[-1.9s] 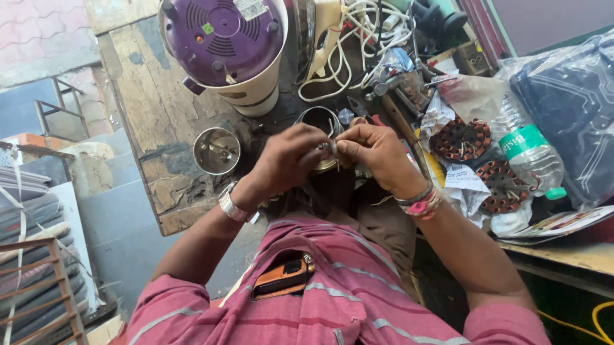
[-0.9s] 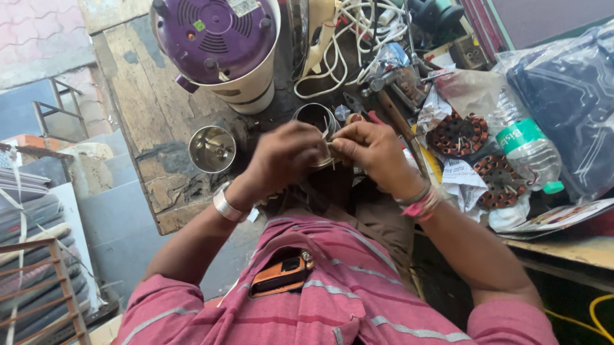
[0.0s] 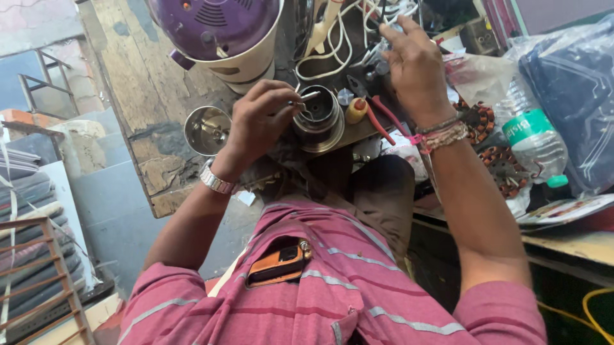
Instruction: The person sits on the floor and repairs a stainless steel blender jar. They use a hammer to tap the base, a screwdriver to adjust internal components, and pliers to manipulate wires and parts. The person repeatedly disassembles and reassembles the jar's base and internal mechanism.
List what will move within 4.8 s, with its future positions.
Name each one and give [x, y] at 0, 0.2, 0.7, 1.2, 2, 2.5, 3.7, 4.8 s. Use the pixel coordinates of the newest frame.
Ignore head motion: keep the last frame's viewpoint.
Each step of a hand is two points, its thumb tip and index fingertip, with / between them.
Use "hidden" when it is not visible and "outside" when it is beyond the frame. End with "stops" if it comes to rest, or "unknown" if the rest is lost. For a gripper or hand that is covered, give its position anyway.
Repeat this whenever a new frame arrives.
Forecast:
stainless steel blender jar: [318, 117] [318, 117] [316, 122] [377, 94] [351, 96] [298, 128] [296, 144] [354, 93]
metal blender blade with shaft: [300, 100] [301, 96] [304, 96] [330, 105] hidden hidden hidden [232, 132]
left hand: [299, 109]/[295, 98] [299, 106]/[299, 97] [297, 107]/[299, 98] [324, 118]/[325, 100] [340, 116]/[361, 95] [314, 145]/[325, 121] [320, 161]/[324, 145] [223, 133]/[229, 119]
right hand: [387, 49]/[382, 37] [368, 75]/[371, 70] [311, 127]/[322, 87] [411, 73]/[388, 60] [412, 72]/[383, 58] [345, 129]/[350, 85] [312, 182]/[356, 102] [362, 106]/[421, 58]

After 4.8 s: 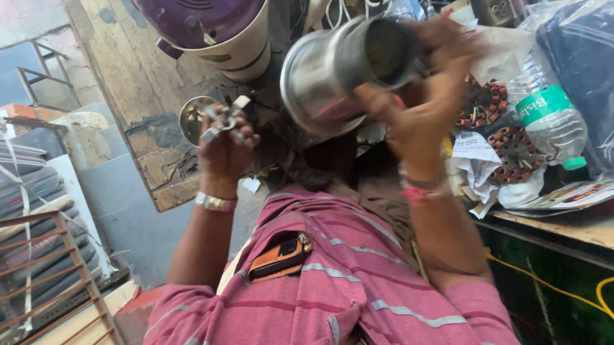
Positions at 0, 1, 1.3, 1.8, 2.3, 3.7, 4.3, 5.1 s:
stainless steel blender jar: [347, 75] [297, 111] [297, 111] [297, 111] [297, 111] [287, 109] [314, 107] [289, 118]
metal blender blade with shaft: [225, 122] [305, 51] [304, 51] [306, 58] [304, 60] [273, 65] [334, 100] hidden
small yellow oil bottle with red cap: hidden [362, 72] [361, 31] [333, 41] [334, 45] [353, 88] stops
left hand: [216, 123]/[222, 109] [301, 66]/[299, 44] [303, 64]/[301, 46] [304, 69]/[303, 52] [304, 68]/[303, 51] [271, 79]/[268, 60] [312, 118]/[324, 102] [296, 128]/[296, 107]
right hand: [357, 88]/[423, 29] [345, 82]/[362, 58] [380, 37]/[376, 10] [342, 42]/[341, 23] [349, 47]/[345, 28] [284, 110]/[305, 69] [366, 85]/[334, 75] [345, 115]/[351, 85]

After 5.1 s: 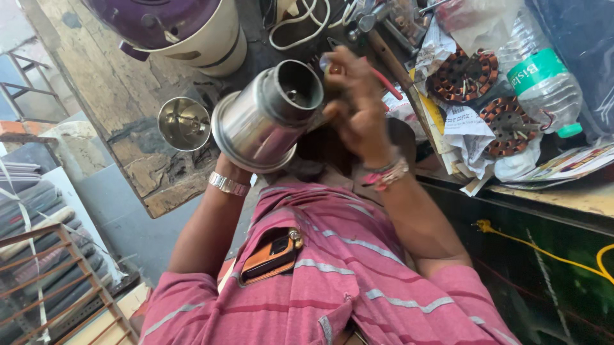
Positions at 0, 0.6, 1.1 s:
stainless steel blender jar: [269, 115] [243, 125] [230, 123]
red-handled pliers: [378, 77] [361, 83] [363, 139]
left hand: [278, 125]/[276, 102] [259, 128]/[251, 104] [239, 125]/[230, 100]
right hand: [325, 108]/[328, 75] [368, 110]/[373, 97] [378, 164]/[382, 154]

